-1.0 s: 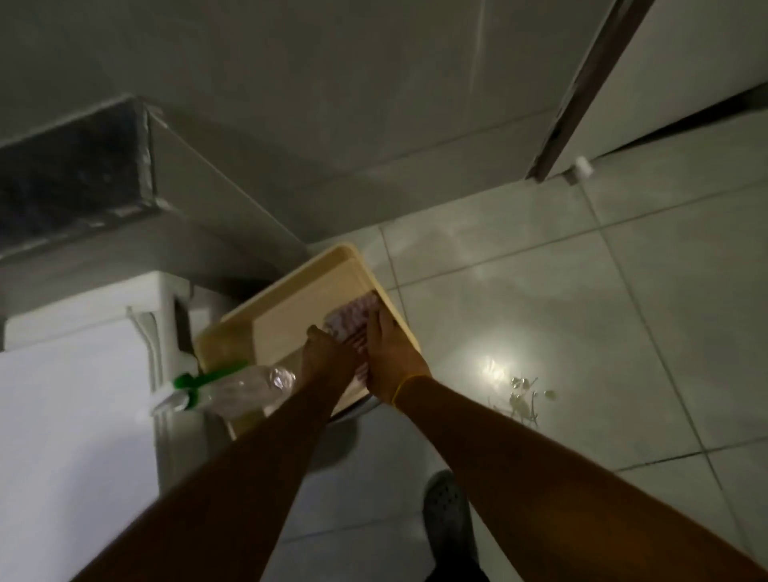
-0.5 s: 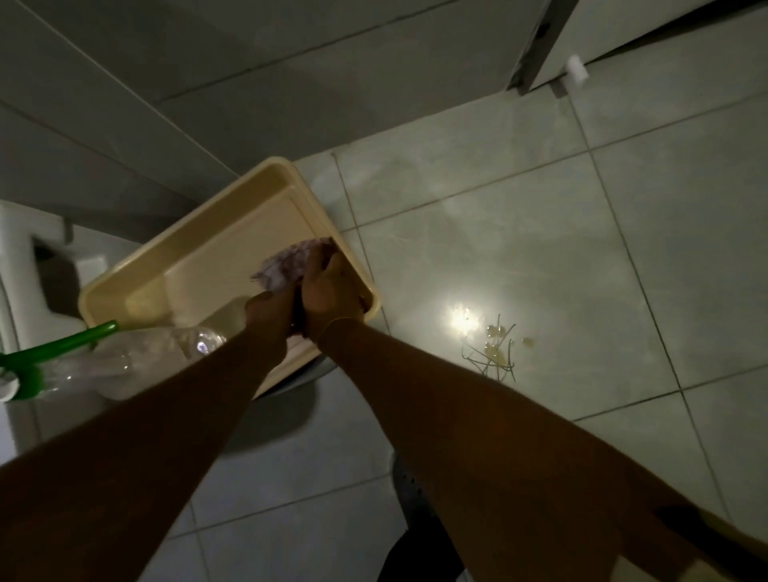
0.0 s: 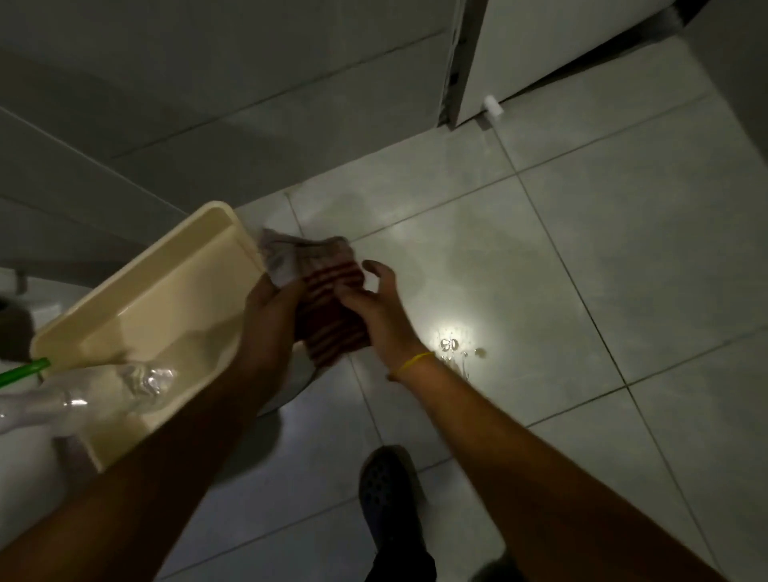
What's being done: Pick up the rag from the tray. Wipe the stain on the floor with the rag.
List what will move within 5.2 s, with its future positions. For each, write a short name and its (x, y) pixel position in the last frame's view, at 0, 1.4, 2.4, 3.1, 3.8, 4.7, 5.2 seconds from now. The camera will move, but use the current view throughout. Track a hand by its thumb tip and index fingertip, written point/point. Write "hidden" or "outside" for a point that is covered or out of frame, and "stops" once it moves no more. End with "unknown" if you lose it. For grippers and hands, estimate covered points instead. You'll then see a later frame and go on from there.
red and white striped rag: (318, 294) (465, 400) (470, 324) (424, 325) (420, 366) (414, 375) (449, 351)
left hand: (320, 282)/(341, 272) (417, 401)/(391, 374) (417, 399)/(389, 373) (419, 398)/(387, 372) (418, 397)/(386, 372) (422, 383)/(384, 369) (447, 361)/(426, 353)
right hand: (350, 303)/(369, 273) (448, 411)/(463, 380) (450, 337)/(472, 312) (407, 333)/(424, 303) (411, 377)/(421, 341) (404, 409)/(402, 367) (455, 362)/(465, 354)

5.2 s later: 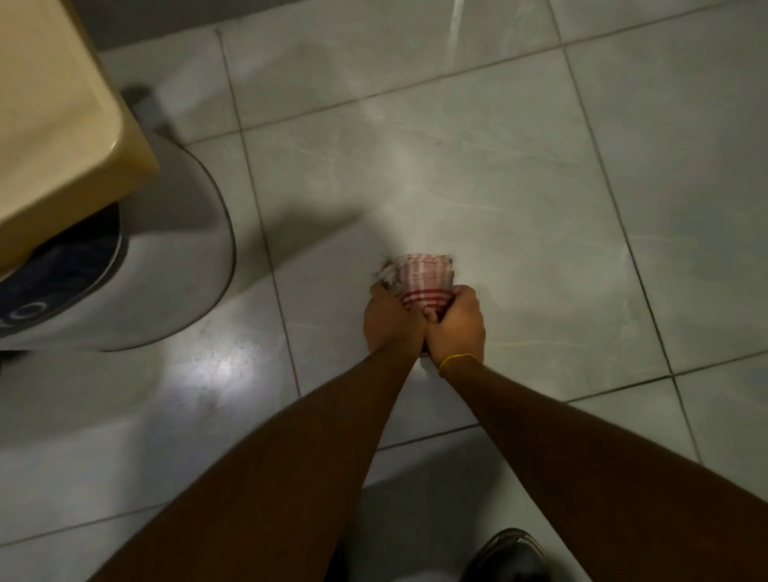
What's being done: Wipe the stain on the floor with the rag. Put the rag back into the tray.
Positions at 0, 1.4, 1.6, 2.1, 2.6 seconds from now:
red and white striped rag: (421, 294) hidden hidden outside outside

